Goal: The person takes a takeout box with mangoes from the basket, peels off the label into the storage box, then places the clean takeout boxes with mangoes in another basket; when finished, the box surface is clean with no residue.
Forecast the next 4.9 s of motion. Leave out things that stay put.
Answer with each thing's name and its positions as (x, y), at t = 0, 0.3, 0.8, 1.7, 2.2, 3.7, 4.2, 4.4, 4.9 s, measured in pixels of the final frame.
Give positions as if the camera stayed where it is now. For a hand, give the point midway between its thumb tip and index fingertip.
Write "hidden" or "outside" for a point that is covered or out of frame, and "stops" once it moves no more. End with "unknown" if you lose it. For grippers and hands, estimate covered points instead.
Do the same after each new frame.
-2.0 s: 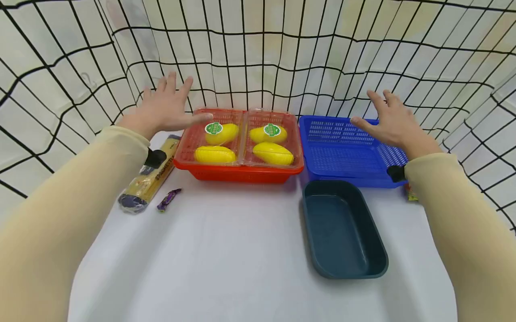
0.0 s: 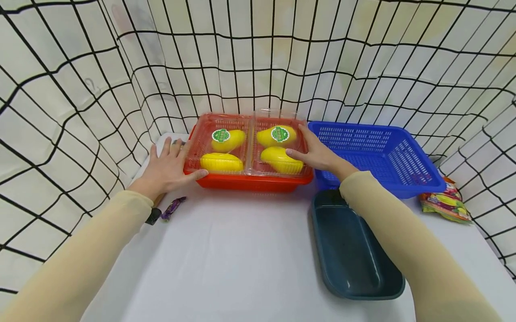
clear takeout box with two mangoes: (277, 145) (278, 142) (277, 140) (280, 138) (287, 134) (260, 240) stops
round green and white label: (280, 134) (278, 131) (275, 129) (276, 128) (283, 125) (260, 225) stops
right hand: (283, 138) (289, 130) (287, 127) (291, 126) (301, 123) (279, 226) stops

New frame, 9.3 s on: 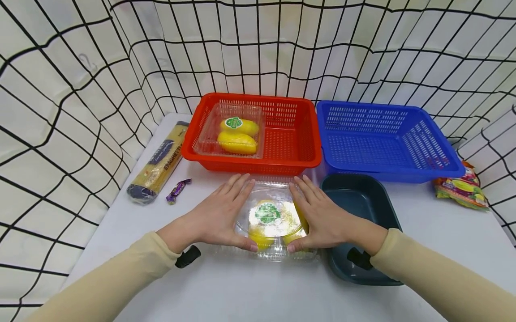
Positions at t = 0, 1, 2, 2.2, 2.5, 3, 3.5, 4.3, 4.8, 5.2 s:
right hand: (278, 215) (249, 218) (247, 218) (247, 219) (246, 218) (245, 216) (245, 219) stops

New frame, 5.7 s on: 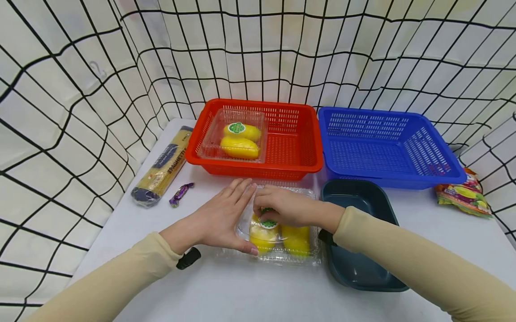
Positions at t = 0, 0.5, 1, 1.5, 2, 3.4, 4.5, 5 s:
round green and white label: (268, 219) (269, 220) (271, 215) (294, 201) (332, 192) (336, 208) stops
right hand: (249, 220) (251, 217) (255, 208) (285, 192) (327, 184) (330, 202) (329, 197) (308, 185)

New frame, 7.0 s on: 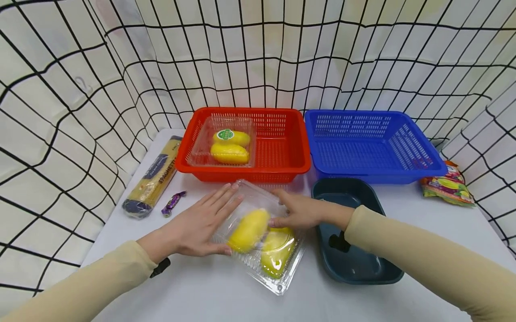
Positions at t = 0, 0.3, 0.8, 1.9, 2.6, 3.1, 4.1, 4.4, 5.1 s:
clear takeout box with two mangoes: (256, 236) (257, 237) (255, 240) (255, 232) (290, 223) (352, 178) (362, 126) (356, 130) (349, 141)
left hand: (229, 222) (228, 220) (227, 219) (225, 206) (199, 164) (196, 154) stops
right hand: (257, 205) (256, 204) (264, 217) (266, 203) (308, 194) (372, 163) (367, 112) (360, 115) (358, 130)

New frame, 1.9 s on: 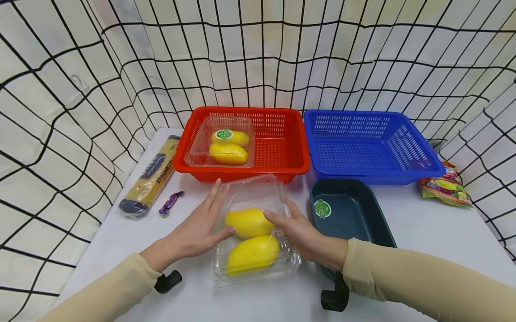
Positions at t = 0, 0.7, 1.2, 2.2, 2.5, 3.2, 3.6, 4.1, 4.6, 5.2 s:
clear takeout box with two mangoes: (253, 233) (289, 224) (350, 179) (361, 127) (355, 131) (348, 141) (345, 143) stops
left hand: (223, 206) (197, 164) (194, 153) stops
right hand: (264, 203) (306, 195) (371, 164) (365, 113) (359, 115) (356, 130) (358, 140) (353, 145) stops

